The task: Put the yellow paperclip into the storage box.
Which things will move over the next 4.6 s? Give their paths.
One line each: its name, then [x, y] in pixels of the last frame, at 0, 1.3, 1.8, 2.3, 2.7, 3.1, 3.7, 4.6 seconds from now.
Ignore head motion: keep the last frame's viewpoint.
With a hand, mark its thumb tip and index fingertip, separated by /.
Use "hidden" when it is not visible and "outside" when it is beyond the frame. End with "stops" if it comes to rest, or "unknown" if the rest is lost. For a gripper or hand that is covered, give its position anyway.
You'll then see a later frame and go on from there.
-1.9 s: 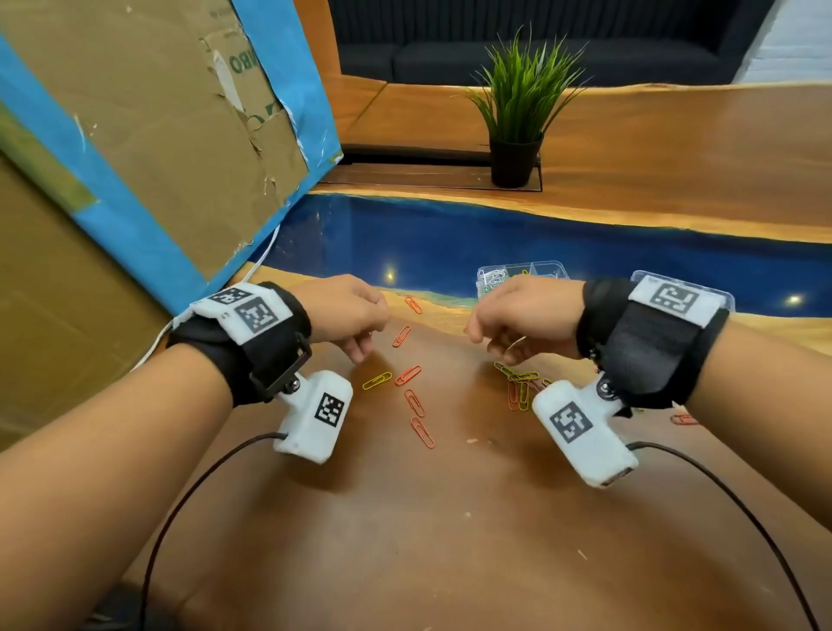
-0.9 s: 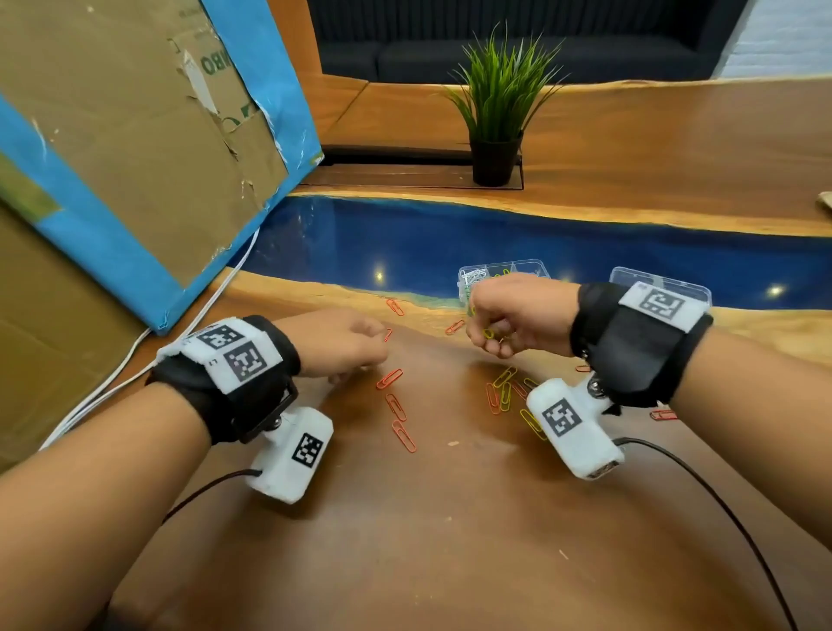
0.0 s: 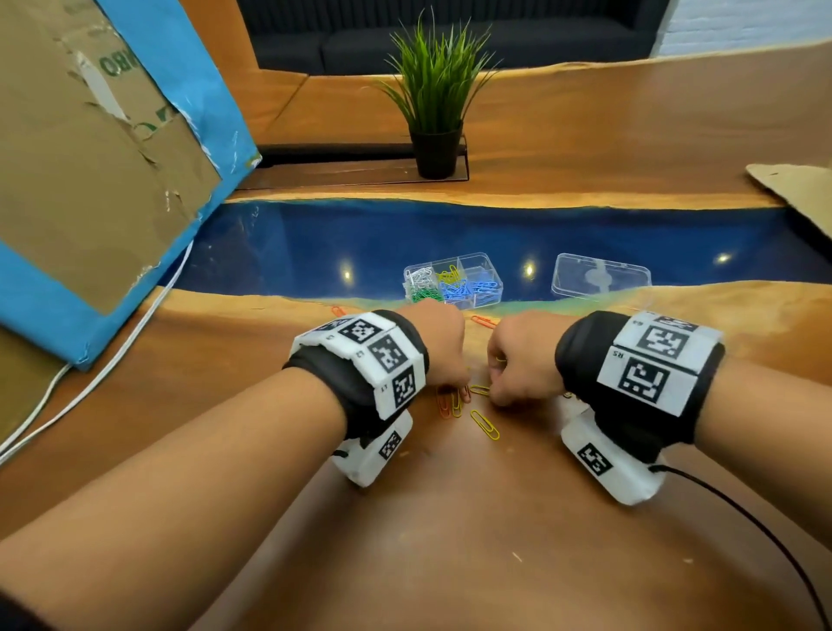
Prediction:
yellow paperclip: [484, 424] [484, 424] [484, 424] [484, 424] [484, 424] [472, 415] [489, 419] [669, 350]
left hand: [465, 369]/[449, 363] [448, 213]/[450, 228] [435, 203]/[438, 217] [405, 256]/[429, 257] [436, 333]/[441, 340] [461, 395]/[464, 394] [456, 391]/[465, 391] [460, 387]/[468, 395]
right hand: [486, 391]/[496, 385] [447, 213]/[454, 234] [462, 225]/[456, 247] [480, 267]/[431, 268] [472, 327]/[471, 333] [480, 419]/[482, 427] [497, 413]/[487, 413] [628, 312]/[652, 318]

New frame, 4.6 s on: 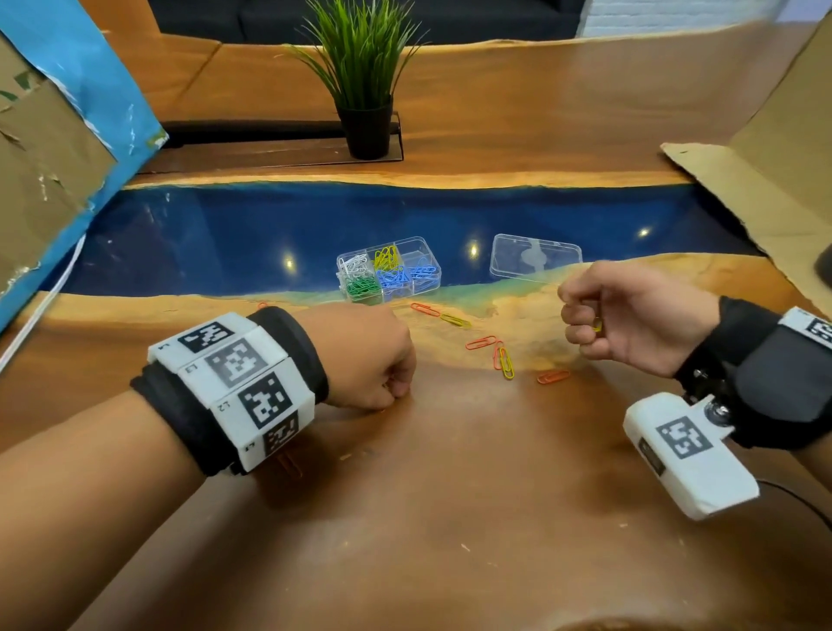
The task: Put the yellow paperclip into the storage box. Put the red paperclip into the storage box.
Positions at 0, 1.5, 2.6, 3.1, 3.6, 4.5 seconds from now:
left hand: [400, 379]/[409, 387] [370, 388]/[368, 388] [354, 273]/[370, 270] [380, 238]/[371, 244] [381, 275]/[360, 228] [360, 305]/[333, 246]
right hand: [560, 291]/[581, 296] [442, 317]/[459, 318] [430, 286]/[427, 287] [388, 238]/[386, 242] [371, 199]/[353, 205] [398, 251]/[394, 266]

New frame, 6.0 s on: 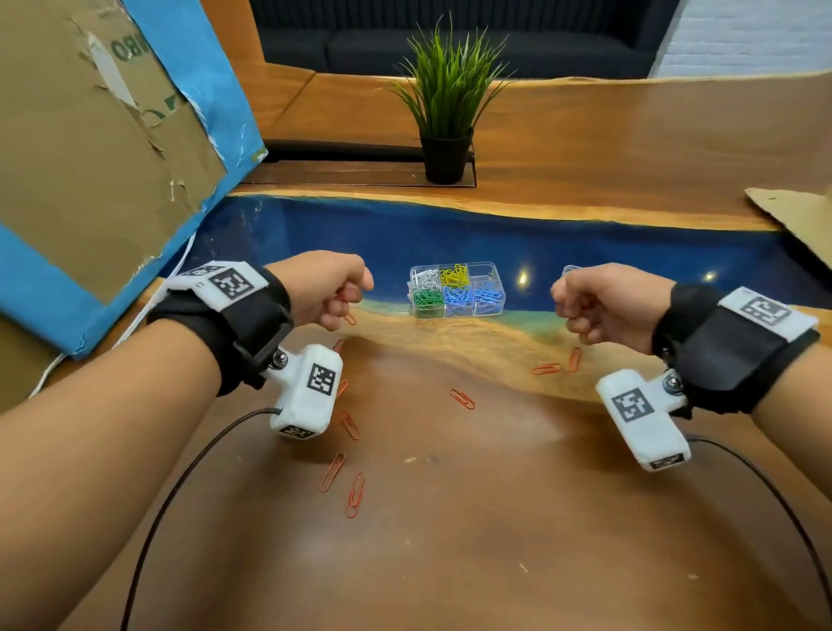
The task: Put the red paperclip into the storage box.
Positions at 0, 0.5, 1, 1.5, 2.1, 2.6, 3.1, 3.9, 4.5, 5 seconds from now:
red paperclip: [342, 388] [342, 388] [342, 388] [342, 388] [342, 388] [342, 388] [342, 388] [342, 388] [342, 388] [329, 400]
left hand: [364, 285]/[368, 288] [348, 318]/[350, 304] [353, 330]/[334, 331] [318, 300]/[317, 287] [346, 354]/[328, 352] [395, 286]/[394, 284] [473, 226]/[477, 232] [457, 229]/[469, 234] [386, 328]/[371, 333] [360, 384]/[334, 383]
right hand: [567, 302]/[560, 301] [565, 347]/[588, 349] [569, 368]/[588, 368] [566, 322]/[571, 323] [539, 366]/[542, 369] [519, 305]/[519, 298] [503, 228]/[495, 239] [502, 244]/[486, 252] [515, 286]/[507, 292] [600, 411]/[606, 390]

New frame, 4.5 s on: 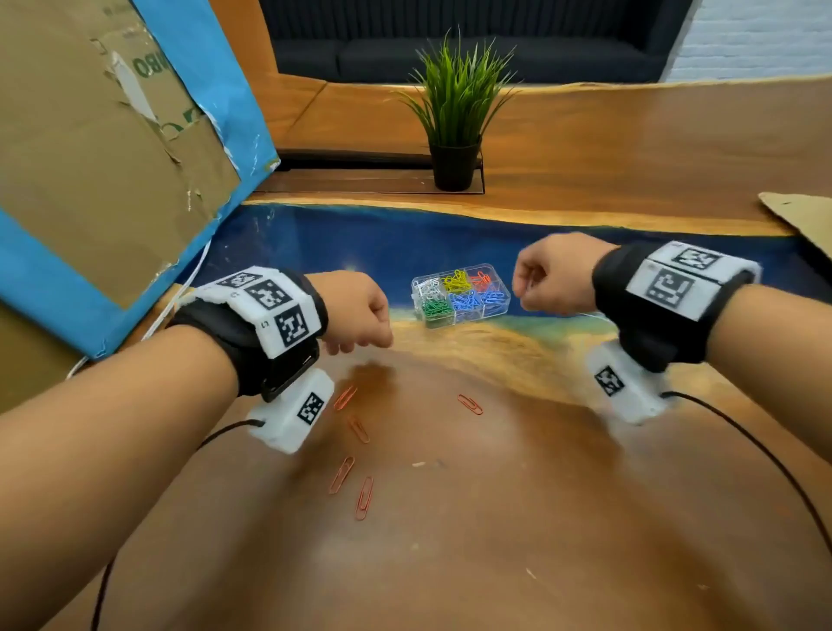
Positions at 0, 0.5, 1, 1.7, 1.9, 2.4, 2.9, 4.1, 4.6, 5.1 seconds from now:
red paperclip: [345, 397] [339, 404] [358, 406] [388, 409] [388, 409] [403, 413] hidden hidden hidden hidden
red paperclip: [364, 497] [364, 497] [364, 497] [364, 497] [364, 497] [364, 497] [364, 497] [364, 497] [329, 473] [405, 451]
red paperclip: [469, 405] [469, 405] [469, 405] [469, 405] [469, 405] [453, 407] [434, 410] hidden hidden hidden
left hand: [395, 334]/[380, 338] [370, 388]/[344, 387] [361, 401]/[350, 400] [345, 367]/[356, 379] [351, 376]/[351, 382] [402, 411]/[398, 410] [379, 393]/[370, 380] [353, 438]/[327, 425] [278, 406]/[287, 398] [365, 400]/[371, 395]
right hand: [523, 292]/[515, 298] [609, 417]/[615, 396] [620, 407]/[607, 396] [502, 373]/[480, 376] [446, 368]/[451, 380] [467, 408]/[474, 404] [436, 396]/[425, 409] [375, 452]/[378, 438] [331, 463]/[332, 462] [380, 379]/[417, 400]

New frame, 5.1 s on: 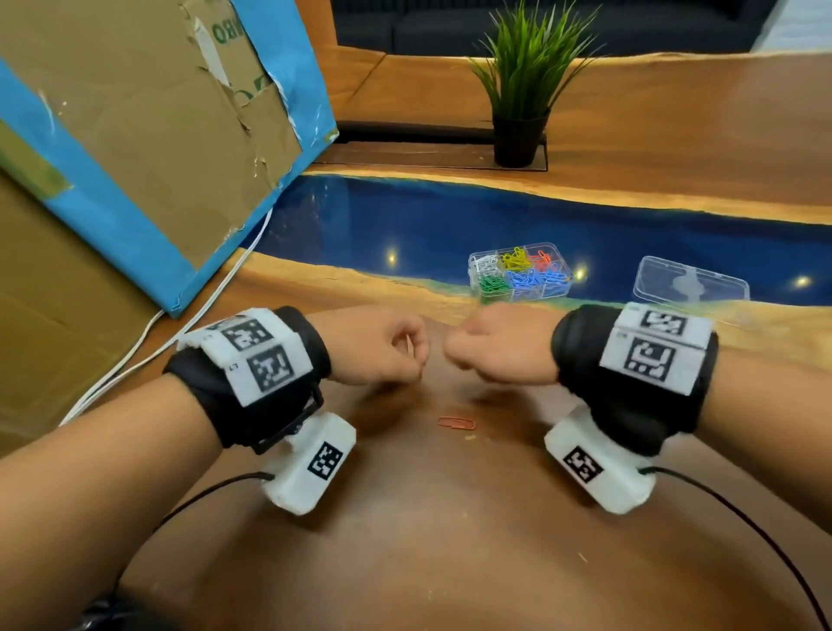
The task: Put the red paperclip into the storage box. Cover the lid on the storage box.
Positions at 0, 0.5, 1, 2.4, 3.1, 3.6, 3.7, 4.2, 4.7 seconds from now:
clear plastic lid: [690, 285] hidden hidden hidden [687, 287] [612, 251] [566, 248] [512, 263] [515, 264]
red paperclip: [458, 423] [472, 433] hidden hidden hidden hidden hidden hidden hidden
left hand: [418, 371]/[425, 366] [472, 430]/[464, 423] [501, 317]/[494, 312] [490, 288]/[473, 238] [482, 310]/[471, 238] [483, 305]/[473, 250] [483, 304]/[474, 248] stops
right hand: [435, 350]/[473, 373] [542, 287]/[529, 294] [550, 214]/[540, 217] [549, 263]/[557, 272] [656, 315]/[664, 256] [599, 276]/[593, 227] [555, 277]/[545, 229] [503, 296]/[488, 250] [504, 295]/[487, 247]

